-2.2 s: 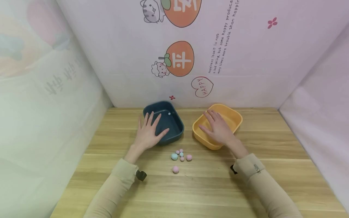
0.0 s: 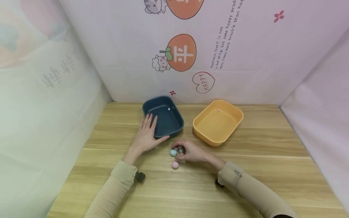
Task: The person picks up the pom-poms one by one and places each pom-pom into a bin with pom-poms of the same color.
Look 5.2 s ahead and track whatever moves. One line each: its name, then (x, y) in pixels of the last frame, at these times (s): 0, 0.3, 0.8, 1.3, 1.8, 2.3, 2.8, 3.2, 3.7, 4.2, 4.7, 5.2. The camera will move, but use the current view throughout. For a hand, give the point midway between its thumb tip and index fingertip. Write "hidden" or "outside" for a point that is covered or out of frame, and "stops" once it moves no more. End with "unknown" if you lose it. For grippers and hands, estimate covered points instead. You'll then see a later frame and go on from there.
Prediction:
large light blue pom-pom: (173, 153) (173, 153) (175, 153) (175, 150) (177, 145) (178, 136) (177, 126) (174, 122) (172, 123) (176, 125) stops
right hand: (177, 153) (176, 153) (177, 154) (178, 151) (179, 146) (181, 138) (179, 127) (177, 122) (175, 118) (178, 120) (183, 128) (187, 138)

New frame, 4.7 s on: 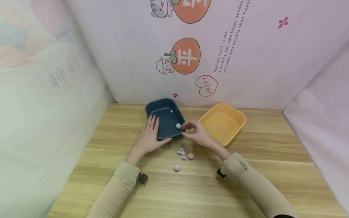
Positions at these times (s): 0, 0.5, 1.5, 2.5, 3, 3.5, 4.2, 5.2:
small light blue pom-pom: (183, 153) (183, 153) (183, 153) (184, 153) (185, 153) (186, 150) (183, 132) (173, 118)
right hand: (186, 130) (190, 140) (187, 154) (187, 153) (188, 154) (189, 150) (186, 132) (177, 118)

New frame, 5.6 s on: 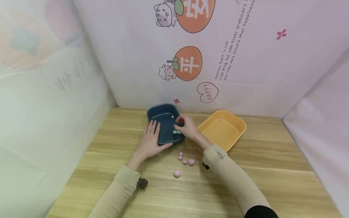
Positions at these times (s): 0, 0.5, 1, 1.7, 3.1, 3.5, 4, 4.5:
right hand: (179, 124) (194, 128) (210, 135) (222, 139) stops

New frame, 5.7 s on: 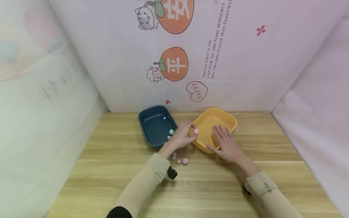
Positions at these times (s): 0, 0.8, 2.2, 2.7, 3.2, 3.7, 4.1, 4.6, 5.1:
large pink pom-pom: (196, 131) (202, 135) (215, 144) stops
small pink pom-pom: (174, 153) (174, 153) (174, 153) (174, 153) (174, 153) (177, 148) (178, 142) stops
left hand: (200, 132) (204, 130) (177, 148) (174, 157) (176, 158) (178, 157) (177, 158) (177, 158) (181, 155)

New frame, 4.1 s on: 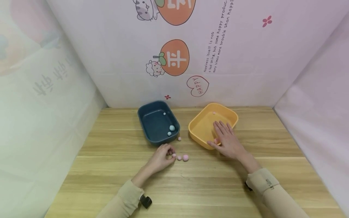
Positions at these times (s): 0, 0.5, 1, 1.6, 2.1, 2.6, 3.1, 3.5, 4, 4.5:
small pink pom-pom: (174, 155) (174, 156) (178, 152) (190, 140) (197, 129) (202, 124) (201, 125) (200, 127) stops
left hand: (178, 155) (178, 156) (182, 152) (194, 139) (201, 130) (207, 124) (206, 122) (202, 123) (198, 131) (192, 142)

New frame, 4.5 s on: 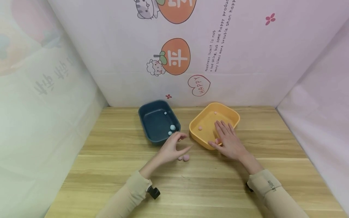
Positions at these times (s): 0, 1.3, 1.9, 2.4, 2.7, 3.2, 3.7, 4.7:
large pink pom-pom: (186, 157) (186, 158) (187, 155) (190, 149) (193, 146) (196, 139) (200, 134) (204, 128)
left hand: (192, 143) (189, 158) (190, 156) (193, 150) (196, 146) (200, 140) (203, 135) (208, 130)

